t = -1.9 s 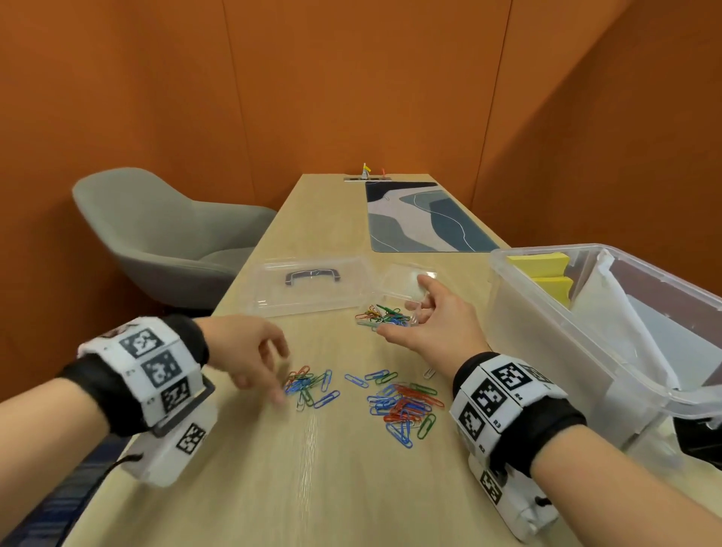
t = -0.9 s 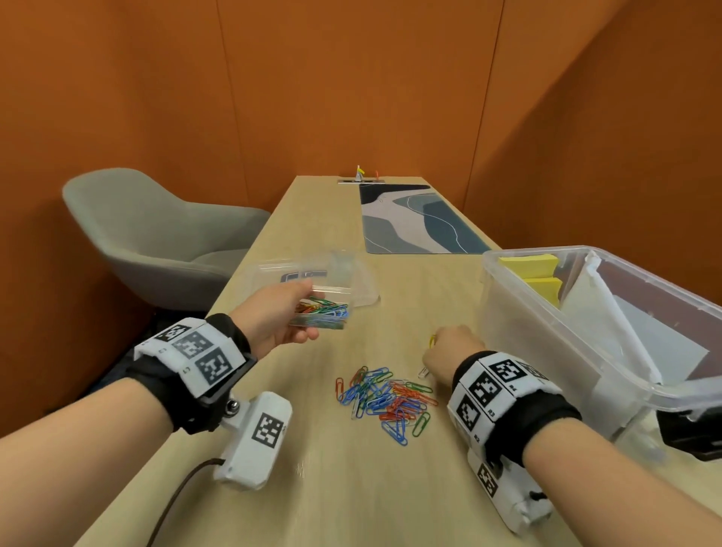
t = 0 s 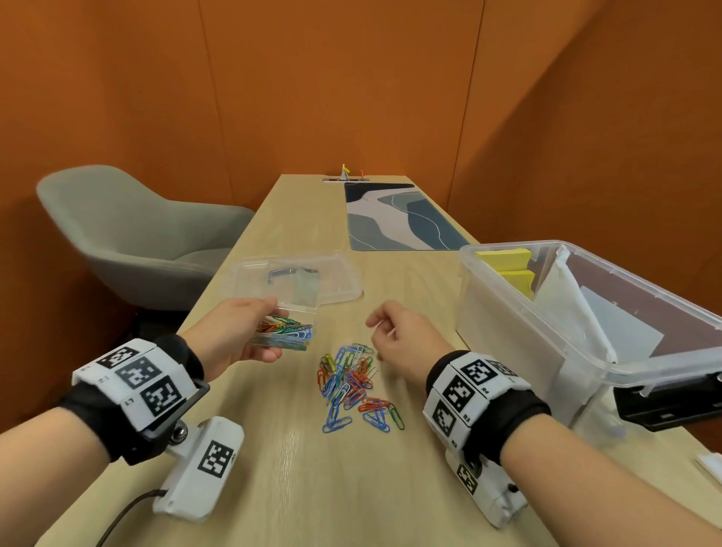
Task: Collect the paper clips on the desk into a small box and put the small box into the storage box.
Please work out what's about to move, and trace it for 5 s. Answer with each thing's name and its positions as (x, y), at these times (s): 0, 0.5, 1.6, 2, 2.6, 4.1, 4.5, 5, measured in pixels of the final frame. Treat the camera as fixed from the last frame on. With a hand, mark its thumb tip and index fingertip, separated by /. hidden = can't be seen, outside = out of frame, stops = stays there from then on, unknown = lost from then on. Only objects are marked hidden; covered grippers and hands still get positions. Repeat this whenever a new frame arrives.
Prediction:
small clear plastic box: (285, 327) (348, 322) (381, 298) (384, 302) (383, 311) (393, 289) (390, 290) (383, 304)
bunch of colored paper clips: (352, 383) (352, 383) (351, 369) (355, 372) (341, 375) (345, 381) (356, 389) (327, 379)
left hand: (279, 297)/(290, 316) (337, 285)/(348, 311) (335, 413)/(346, 414) (360, 407)/(375, 344) (343, 319)/(350, 311) (366, 387)/(373, 370) (392, 412)/(402, 399) (337, 406)/(353, 368)
right hand: (376, 332)/(365, 326) (334, 334)/(352, 301) (360, 309)/(389, 277) (368, 314)/(397, 281) (364, 324)/(391, 288) (369, 298)/(403, 272) (365, 298)/(400, 273) (364, 315)/(396, 281)

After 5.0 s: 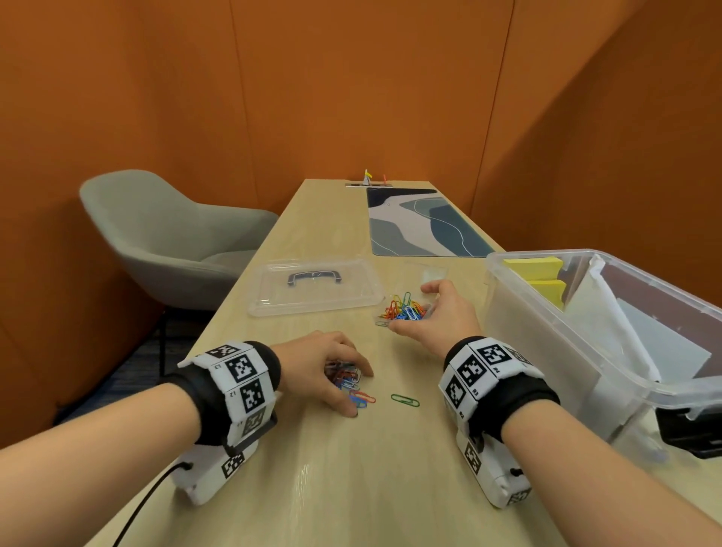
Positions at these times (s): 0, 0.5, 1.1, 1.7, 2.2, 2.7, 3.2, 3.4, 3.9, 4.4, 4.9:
small clear plastic box: (406, 310) (394, 314) (388, 312) (389, 311) (381, 316) (384, 311) (386, 310) (387, 310) (387, 308) (383, 303) (385, 300)
bunch of colored paper clips: (349, 383) (355, 326) (385, 311) (387, 311) (380, 316) (383, 312) (384, 311) (385, 310) (385, 309) (383, 303) (385, 300)
left hand: (358, 412)/(374, 374) (354, 336)/(364, 327) (336, 353)/(336, 318) (349, 386)/(352, 372) (376, 286)/(381, 280) (305, 425)/(321, 369) (366, 415)/(374, 367) (368, 408)/(379, 386) (355, 356)/(365, 352) (374, 276)/(376, 268) (370, 279)/(372, 260)
right hand: (387, 320)/(419, 287) (379, 329)/(409, 287) (375, 325)/(404, 281) (376, 327)/(407, 282) (369, 332)/(396, 288) (369, 324)/(400, 284) (371, 322)/(403, 284) (372, 322)/(404, 283) (370, 322)/(400, 282) (370, 318)/(395, 277) (372, 310)/(401, 271)

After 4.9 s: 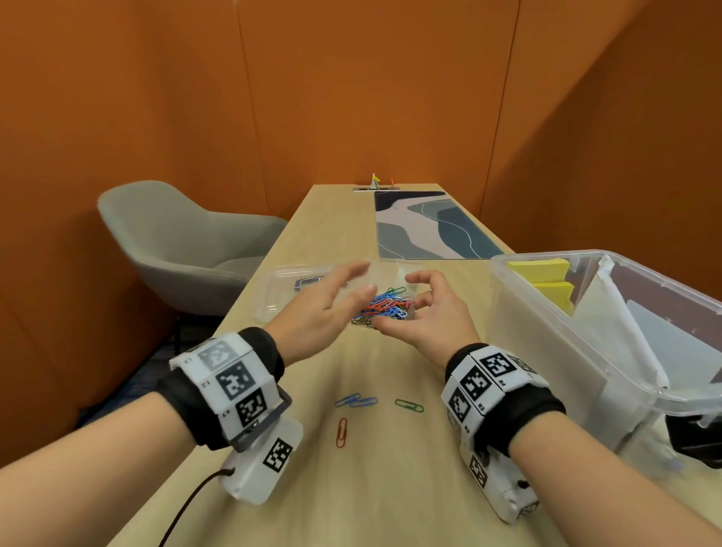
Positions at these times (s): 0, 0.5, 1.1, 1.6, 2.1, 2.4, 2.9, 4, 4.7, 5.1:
small clear plastic box: (387, 306) (394, 300) (396, 298) (398, 301) (392, 305) (398, 299) stops
bunch of colored paper clips: (386, 306) (393, 300) (395, 299) (396, 302) (390, 306) (395, 300) stops
left hand: (370, 284)/(374, 265) (364, 417)/(363, 383) (375, 407)/(382, 385) (367, 395)/(362, 397) (387, 274)/(383, 277) (342, 317)/(332, 317) (352, 399)/(349, 404) (305, 357)/(303, 346) (348, 387)/(350, 381) (412, 406)/(414, 398)
right hand: (374, 316)/(403, 276) (380, 308)/(416, 270) (383, 305)/(419, 269) (384, 310)/(422, 272) (376, 316)/(414, 276) (385, 309)/(421, 271) (387, 307)/(425, 269) stops

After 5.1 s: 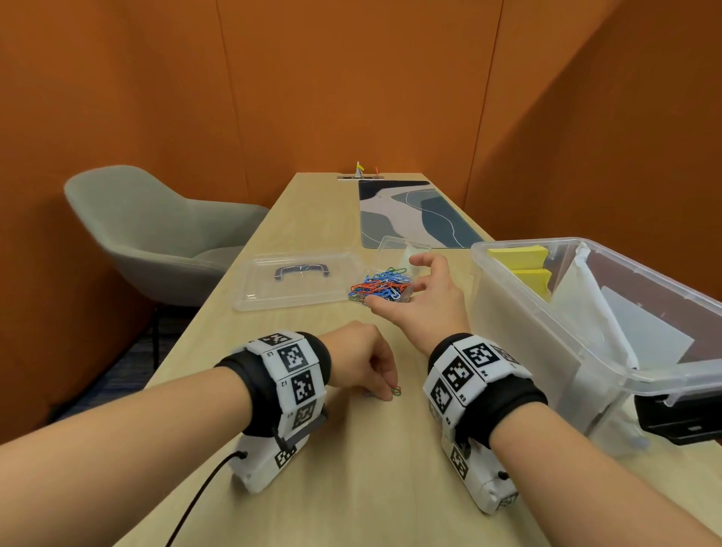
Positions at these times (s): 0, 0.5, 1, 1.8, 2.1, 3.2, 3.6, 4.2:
small clear plastic box: (381, 284) (383, 285) (373, 285) (369, 286) (367, 290) (370, 295) (371, 306) (366, 299)
bunch of colored paper clips: (379, 285) (380, 286) (371, 287) (368, 287) (367, 290) (370, 297) (371, 308) (365, 300)
left hand: (392, 393)/(395, 385) (355, 384)/(357, 378) (382, 265)/(388, 265) (367, 250)/(371, 271) (364, 249)/(386, 277) (367, 270)/(381, 291) (380, 287)/(384, 304) (361, 240)/(378, 262)
right hand: (370, 296)/(408, 256) (369, 295)/(407, 255) (355, 294)/(398, 261) (357, 279)/(357, 264) (376, 267)/(377, 247) (399, 276)/(389, 264) (395, 277)/(381, 265) (379, 277)/(390, 245)

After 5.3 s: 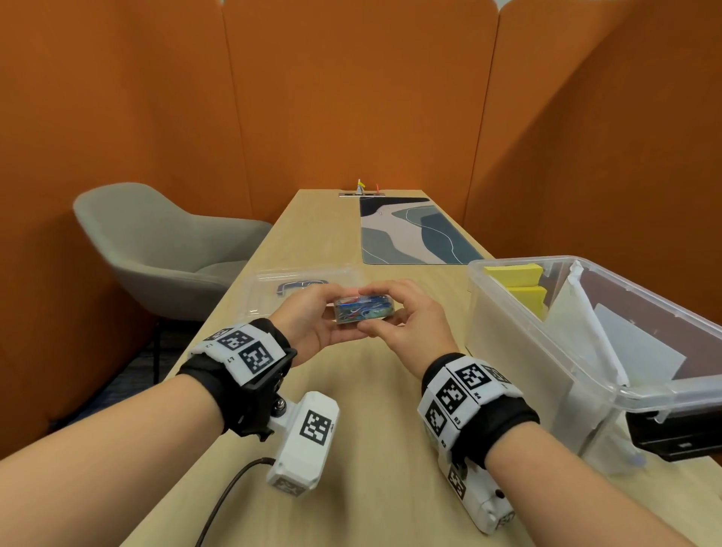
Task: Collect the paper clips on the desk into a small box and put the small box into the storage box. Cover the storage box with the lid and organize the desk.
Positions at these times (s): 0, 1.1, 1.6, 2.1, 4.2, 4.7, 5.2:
large clear storage box: (590, 350) (590, 350) (590, 350) (590, 350) (590, 350) (590, 350) (584, 376)
clear lid with black handle: (300, 290) (300, 290) (300, 290) (300, 290) (468, 136) (592, 320) (566, 320)
left hand: (354, 293)/(368, 297) (351, 291)/(358, 282) (357, 295)/(373, 303) unknown
right hand: (358, 325)/(356, 292) (350, 312)/(358, 285) (368, 317)/(357, 300) unknown

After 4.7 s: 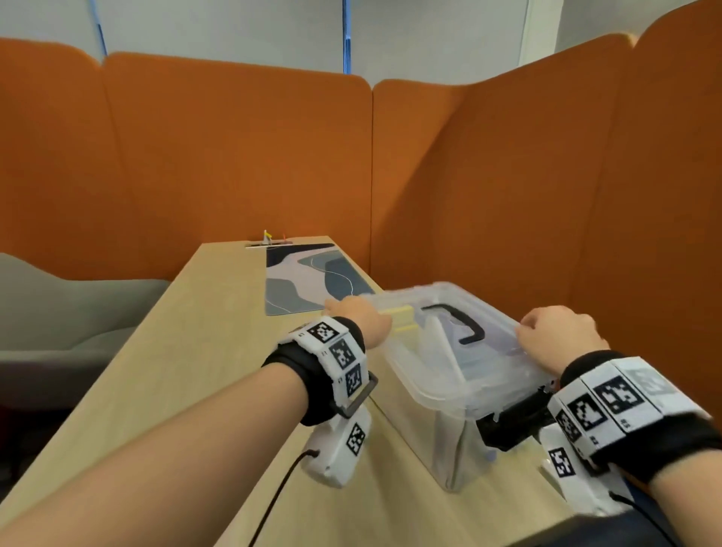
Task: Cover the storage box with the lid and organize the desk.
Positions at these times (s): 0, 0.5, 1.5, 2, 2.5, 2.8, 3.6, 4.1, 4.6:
large clear storage box: (457, 395) (435, 393) (288, 401) (285, 390) (286, 383) stops
clear lid with black handle: (451, 342) (435, 345) (296, 345) (293, 334) stops
left hand: (379, 309)/(358, 314) (406, 321)/(358, 301) (220, 318)/(195, 343) (208, 321)/(194, 346) (211, 324)/(190, 350) (221, 317)/(189, 352) (254, 319)/(202, 349) (246, 310)/(227, 316) (244, 324)/(222, 346)
right hand: (523, 328)/(525, 336) (490, 319)/(489, 331) (340, 343)/(371, 349) (337, 316)/(356, 326) (338, 302)/(363, 321) (303, 311)/(356, 332) (309, 308)/(351, 330) (309, 309)/(352, 329) (316, 307)/(356, 327)

